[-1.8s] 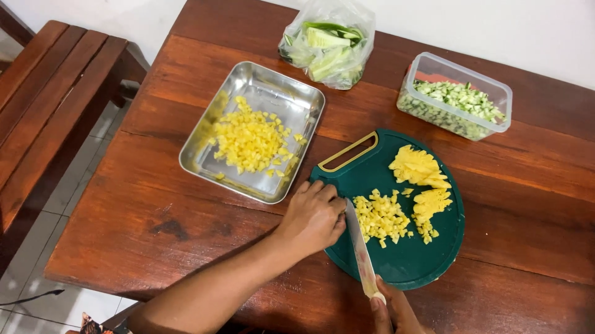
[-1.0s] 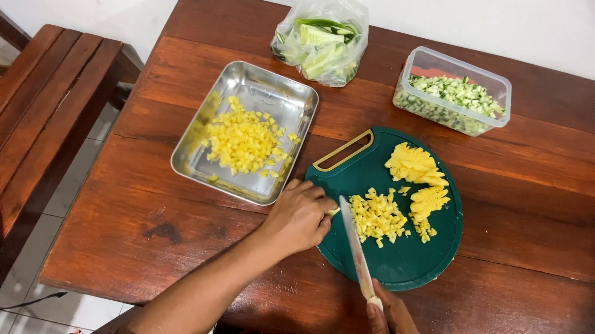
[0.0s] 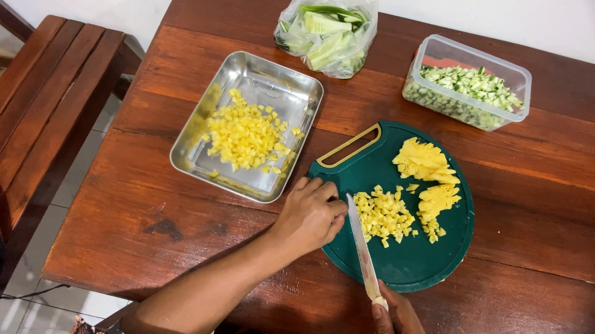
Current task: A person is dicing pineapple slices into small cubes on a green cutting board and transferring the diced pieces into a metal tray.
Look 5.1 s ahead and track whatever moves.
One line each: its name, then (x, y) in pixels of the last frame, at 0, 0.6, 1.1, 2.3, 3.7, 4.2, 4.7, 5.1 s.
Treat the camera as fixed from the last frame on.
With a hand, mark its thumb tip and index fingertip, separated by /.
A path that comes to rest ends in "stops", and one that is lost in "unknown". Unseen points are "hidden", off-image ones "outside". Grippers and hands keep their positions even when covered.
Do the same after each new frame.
white kitchen knife with flower print: (365, 260) (366, 258) (363, 262) (360, 262) (350, 255) (387, 257) (478, 265) (485, 272)
left hand: (341, 214)/(339, 214) (343, 215)/(342, 209) (334, 204)/(344, 197) (333, 217)/(333, 215) (333, 217)/(331, 219) (338, 215)/(340, 216) (382, 221)/(385, 210) (434, 210)/(428, 190)
right hand: (370, 301)/(376, 277) (374, 298)/(384, 274) (373, 301)/(382, 278) (366, 306)/(377, 278) (353, 285)/(358, 272) (391, 298)/(397, 273) (485, 294)/(480, 277) (495, 298)/(483, 274)

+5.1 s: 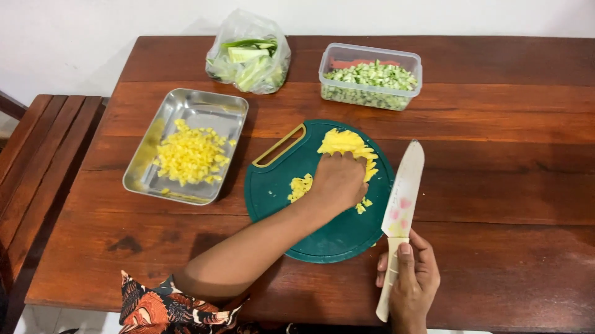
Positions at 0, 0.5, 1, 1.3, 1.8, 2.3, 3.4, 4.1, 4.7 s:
white kitchen knife with flower print: (399, 225) (399, 225) (390, 221) (377, 224) (323, 245) (315, 254) (300, 242) (297, 249) (294, 238)
stack of pineapple slices: (363, 170) (336, 160) (274, 196) (273, 196) (272, 200) (274, 203) stops
left hand: (365, 185)/(355, 170) (336, 175)/(339, 161) (278, 206)/(272, 172) (268, 209)/(281, 178) (273, 219)/(278, 195) (277, 223)/(278, 200) (266, 222)/(273, 207) stops
right hand: (406, 245)/(402, 229) (406, 245)/(401, 230) (392, 243)/(400, 228) (379, 245)/(386, 231) (330, 280)/(340, 252) (315, 287)/(330, 261) (306, 274)/(312, 248) (299, 295)/(302, 262) (300, 267)/(303, 244)

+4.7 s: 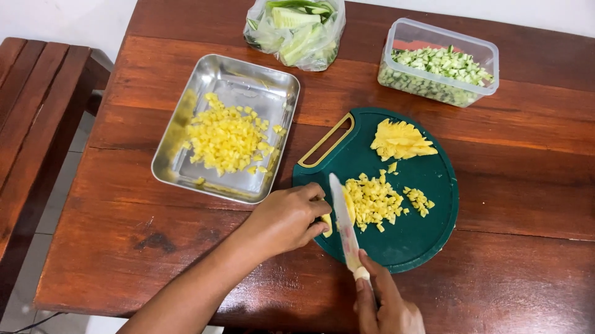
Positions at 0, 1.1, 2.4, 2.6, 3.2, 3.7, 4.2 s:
white kitchen knife with flower print: (351, 247) (457, 247) (400, 187) (313, 149) (292, 144) (295, 101) (295, 133)
stack of pineapple slices: (338, 210) (354, 221) (340, 222) (340, 222) (339, 221) (346, 219) (344, 217)
left hand: (323, 228)/(326, 212) (357, 238)/(351, 205) (348, 239)/(330, 204) (346, 241)/(330, 202) (342, 233)/(330, 202) (351, 229)/(335, 200) (348, 228)/(331, 200)
right hand: (361, 281)/(360, 254) (464, 274)/(466, 248) (407, 178)/(399, 205) (347, 170)/(340, 146) (320, 145)/(314, 126) (320, 108)/(309, 86) (320, 134)/(315, 124)

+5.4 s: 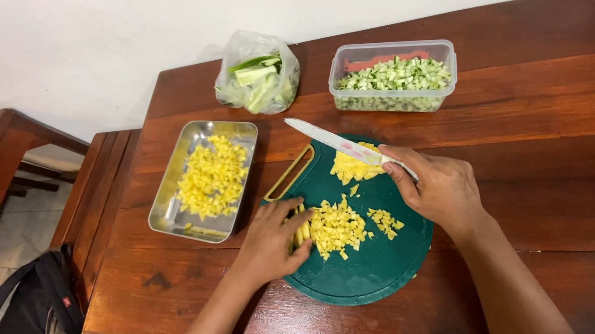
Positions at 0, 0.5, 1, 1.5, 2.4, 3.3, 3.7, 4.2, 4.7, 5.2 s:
white kitchen knife with flower print: (364, 155) (403, 228) (388, 296) (390, 274) (402, 240) (403, 243) (398, 239) (401, 239) (394, 281) (378, 299)
stack of pineapple slices: (301, 225) (293, 219) (295, 216) (302, 212) (307, 209) (324, 186) stops
small pile of diced pineapple: (337, 227) (337, 227) (337, 227) (366, 216) stops
left hand: (310, 241)/(313, 212) (295, 225)/(295, 208) (283, 223)/(286, 204) (289, 221)/(289, 206) (309, 226)/(307, 212) (296, 247)/(297, 241) (293, 252)/(293, 250) (283, 244)/(295, 230) (290, 248)/(290, 248) (292, 251)/(292, 251)
right hand: (390, 166)/(384, 148) (418, 260)/(410, 236) (396, 315)/(404, 290) (387, 293)/(405, 277) (408, 271)/(417, 244) (410, 268)/(415, 246) (401, 263)/(413, 241) (397, 266)/(416, 243) (386, 314)/(400, 285) (377, 326)/(387, 296)

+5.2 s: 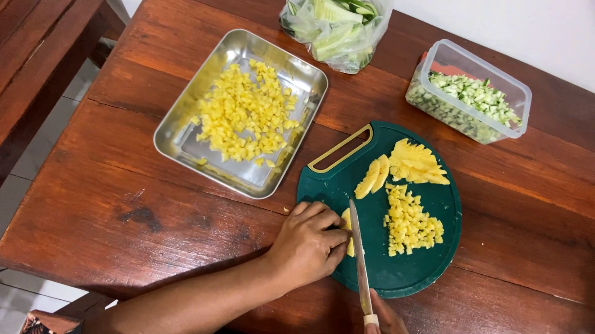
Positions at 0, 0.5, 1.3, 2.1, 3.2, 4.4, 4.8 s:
white kitchen knife with flower print: (364, 289) (354, 298) (342, 309) (360, 259) (370, 253) (438, 211) (455, 212)
single pineapple slice: (348, 232) (349, 232) (351, 232) (347, 231) (347, 235) (381, 233) (387, 233)
left hand: (348, 240)/(346, 239) (348, 238)/(343, 243) (347, 236)/(342, 242) (347, 240)/(342, 243) (344, 236)/(342, 244) (397, 227)/(403, 175) (443, 257)/(448, 211)
right hand: (363, 315)/(369, 288) (350, 327)/(357, 298) (348, 323)/(342, 320) (365, 277)/(354, 254) (366, 288)/(370, 261) (445, 241)/(450, 220) (454, 241)/(465, 221)

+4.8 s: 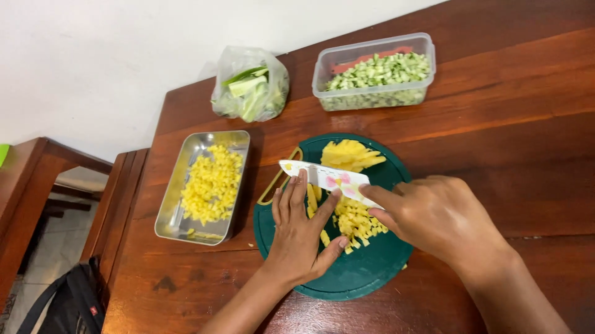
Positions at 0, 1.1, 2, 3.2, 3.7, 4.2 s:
white kitchen knife with flower print: (358, 188) (369, 179) (362, 177) (337, 273) (332, 277) (329, 261)
single pineapple slice: (291, 233) (302, 225) (290, 224) (289, 226) (290, 224) (288, 221)
left hand: (345, 236)/(338, 192) (327, 219)/(333, 197) (288, 229)/(291, 224) (286, 230)/(288, 225) (286, 227)/(287, 224) (287, 222)/(287, 218)
right hand: (378, 216)/(369, 193) (386, 202)/(384, 181) (381, 199)/(373, 172) (344, 290)/(344, 276) (340, 297)/(339, 279) (334, 287)/(334, 268)

